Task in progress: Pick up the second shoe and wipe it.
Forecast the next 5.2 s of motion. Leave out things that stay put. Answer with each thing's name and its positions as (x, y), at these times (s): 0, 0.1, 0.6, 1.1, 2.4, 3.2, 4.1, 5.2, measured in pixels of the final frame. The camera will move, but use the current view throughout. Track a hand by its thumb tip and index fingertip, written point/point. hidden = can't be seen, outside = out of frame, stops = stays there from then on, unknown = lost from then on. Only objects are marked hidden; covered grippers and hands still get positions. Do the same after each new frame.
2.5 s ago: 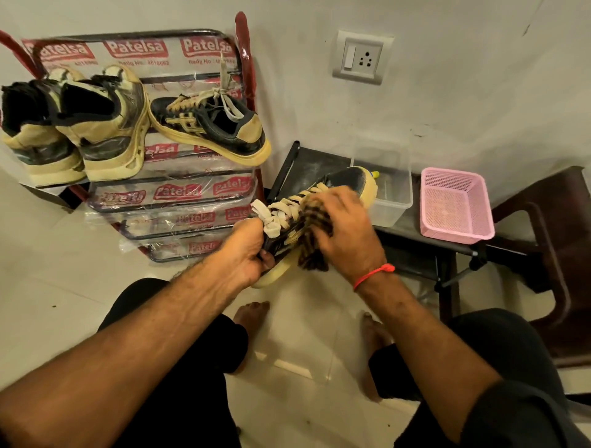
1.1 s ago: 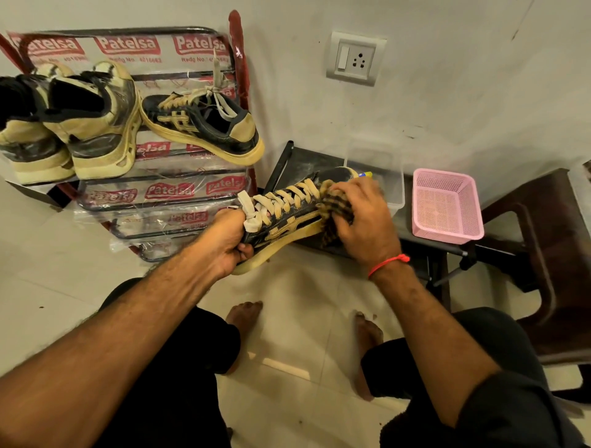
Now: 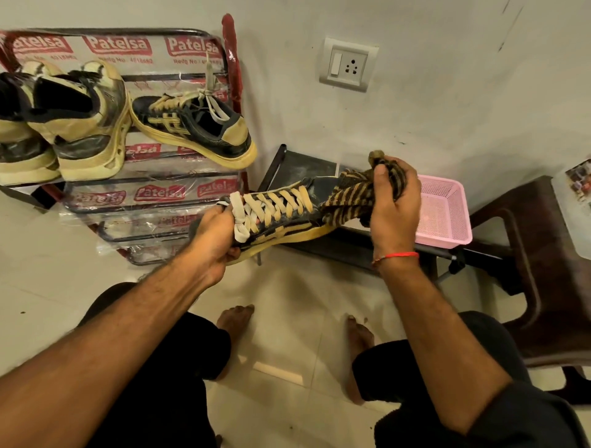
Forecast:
black and tan sneaker: (277, 212) (283, 212) (283, 211) (264, 193) (294, 204) (292, 236) (293, 241) (294, 231)
brown striped cloth: (365, 192) (351, 189) (328, 213) (385, 194) (259, 248) (309, 220) (322, 214) (307, 207)
left hand: (240, 204)/(248, 204) (246, 200)/(255, 200) (264, 187)/(268, 187) (223, 182)/(233, 182) (264, 221)/(270, 219) (298, 225)/(297, 221) (284, 223)/(275, 215) (272, 209)/(284, 210)
right hand: (376, 169)/(382, 161) (338, 199)/(344, 176) (330, 223)/(321, 194) (397, 179)/(401, 161) (254, 255)/(250, 240) (309, 223)/(302, 202) (323, 215)/(323, 186) (308, 219)/(302, 194)

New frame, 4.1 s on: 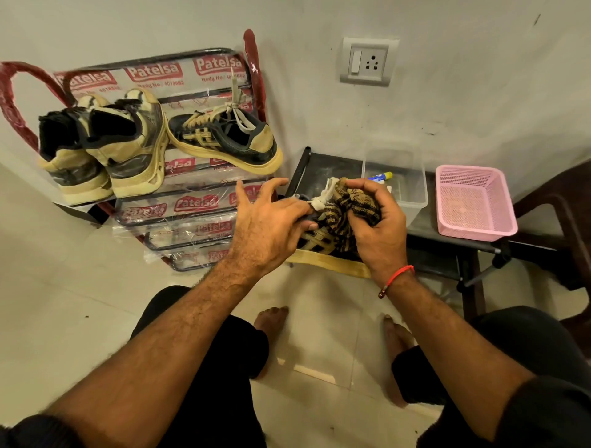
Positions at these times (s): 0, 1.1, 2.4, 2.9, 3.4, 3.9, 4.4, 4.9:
black and tan sneaker: (323, 240) (326, 230) (298, 219) (222, 138) (171, 162) (175, 132) (188, 112) (182, 128)
black and tan sneaker: (225, 138) (225, 138) (225, 138) (225, 138) (233, 138) (231, 124) (233, 103) (232, 115)
brown striped cloth: (351, 212) (335, 207) (334, 227) (357, 203) (269, 154) (241, 159) (237, 155) (237, 164)
left hand: (313, 223)/(304, 217) (301, 210)/(312, 211) (297, 206)/(290, 188) (236, 179)/(222, 163) (183, 165)/(165, 150) (195, 143)/(184, 124) (209, 120)/(204, 118) (185, 143)/(181, 132)
right hand: (352, 213)/(350, 185) (337, 219)/(330, 194) (337, 208)/(334, 192) (360, 189)/(365, 169) (268, 160)/(247, 113) (236, 158)/(232, 131) (239, 152)/(217, 116) (232, 161)/(218, 118)

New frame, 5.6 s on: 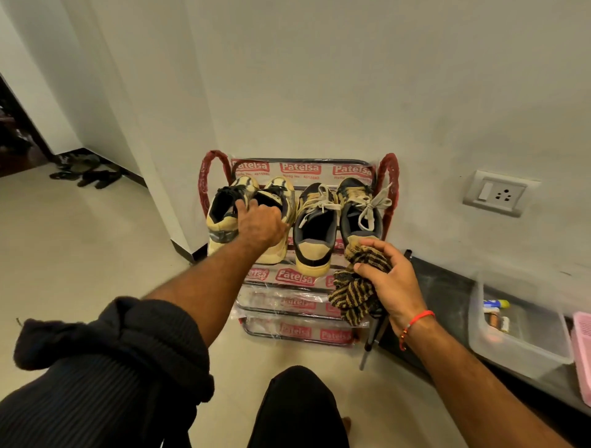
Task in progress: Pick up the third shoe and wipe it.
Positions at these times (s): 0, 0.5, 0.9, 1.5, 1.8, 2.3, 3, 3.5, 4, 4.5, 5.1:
cream and grey running shoe: (274, 212) (256, 217) (266, 209) (472, 359) (463, 388) (432, 351) (451, 327) (438, 372) (420, 372) (422, 378) (481, 402)
brown striped cloth: (359, 284) (373, 269) (386, 279) outside (562, 371) (472, 368) (441, 382) (480, 360) (475, 367) (463, 378) (569, 352)
left hand: (286, 224)/(272, 224) (260, 183)/(252, 178) (275, 167)/(259, 156) (482, 296)/(482, 315) (455, 347)/(466, 353) (432, 335)/(446, 335) (429, 324)/(439, 316) (441, 353)/(459, 354) (439, 360)/(441, 356) (428, 359)/(442, 363) (453, 379)/(464, 383)
right hand: (355, 265)/(359, 243) (375, 246)/(372, 241) (400, 254)/(379, 253) outside (585, 375)/(581, 340) (461, 393)/(464, 341) (459, 396)/(439, 359) (465, 360)/(471, 326) (470, 373)/(462, 344) (460, 385)/(455, 363) (564, 337)/(572, 320)

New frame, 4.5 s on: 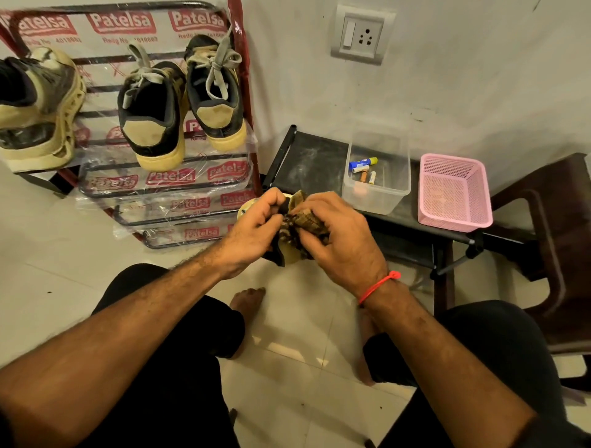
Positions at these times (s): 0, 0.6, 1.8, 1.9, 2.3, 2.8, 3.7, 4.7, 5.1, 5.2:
cream and grey running shoe: (282, 236) (327, 240) (292, 196) (286, 210) (290, 211) (278, 184) (291, 236) (295, 224) (289, 217) (287, 206)
brown striped cloth: (304, 224) (386, 179) (290, 222) (297, 199) (302, 203) (300, 250) (296, 196) (313, 196) (314, 223) (311, 235)
left hand: (281, 217)/(289, 216) (301, 228)/(307, 228) (261, 179)/(270, 174) (279, 188)/(286, 181) (276, 185)/(282, 179) (246, 167)/(253, 159) (285, 187)/(308, 188) (271, 171)/(304, 189) (287, 210)/(282, 181) (278, 203)/(272, 176)
right hand: (301, 230)/(298, 213) (382, 165)/(392, 149) (295, 225)/(295, 203) (305, 203)/(305, 184) (307, 208)/(306, 190) (301, 241)/(297, 234) (306, 210)/(291, 182) (331, 197)/(321, 174) (329, 216)/(317, 199) (329, 217)/(320, 203)

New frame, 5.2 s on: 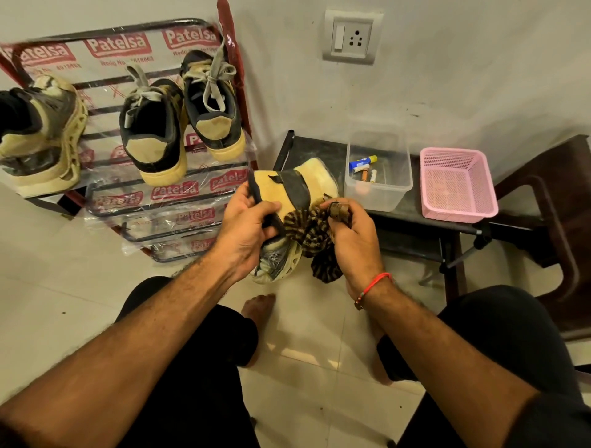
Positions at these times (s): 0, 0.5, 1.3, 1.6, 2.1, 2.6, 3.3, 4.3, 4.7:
cream and grey running shoe: (291, 211) (314, 193) (301, 229) (315, 264) (314, 265) (300, 260) (295, 271) (290, 262) (285, 262)
brown striped cloth: (317, 237) (352, 219) (332, 198) (305, 184) (317, 184) (306, 202) (314, 203) (319, 200) (301, 214)
left hand: (281, 208)/(274, 182) (319, 236)/(312, 212) (287, 224)/(288, 195) (290, 209)/(299, 200) (289, 206)/(299, 192) (283, 200)/(292, 189) (273, 183)/(304, 195) (283, 196)/(298, 193) (268, 180)/(294, 195)
right hand: (333, 219)/(323, 205) (354, 182)/(359, 176) (347, 167)/(340, 166) (293, 204)/(305, 165) (307, 206)/(310, 176) (298, 217)/(300, 186) (311, 197)/(313, 163) (302, 212)/(300, 191) (288, 233)/(283, 211)

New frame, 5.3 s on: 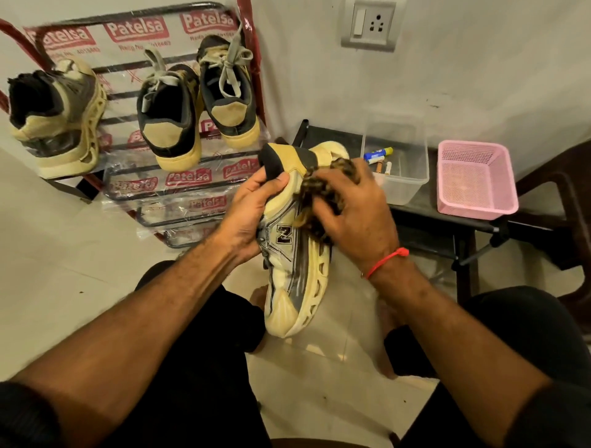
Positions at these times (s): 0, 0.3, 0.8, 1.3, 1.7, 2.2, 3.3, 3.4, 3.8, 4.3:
cream and grey running shoe: (297, 240) (285, 230) (294, 243) (288, 242) (278, 229) (289, 235) (282, 246) (275, 240) (279, 246) (289, 252)
brown striped cloth: (325, 197) (296, 234) (314, 207) (300, 223) (306, 248) (314, 212) (308, 259) (304, 270) (284, 274) (283, 250)
left hand: (288, 182)/(295, 169) (275, 181)/(281, 167) (283, 182)/(289, 170) (273, 179)/(277, 170) (264, 173)/(266, 160) (265, 177)/(267, 165) (265, 194)/(262, 185) (260, 193)/(257, 184) (267, 199)/(266, 188) (274, 196)/(275, 187)
right hand: (315, 194)/(317, 172) (284, 251)/(283, 229) (299, 218)/(297, 196) (290, 239)/(286, 217) (295, 252)/(287, 234) (300, 226)/(297, 210) (294, 262)/(288, 246) (293, 279)/(283, 262) (281, 284)/(268, 266) (279, 269)/(266, 252)

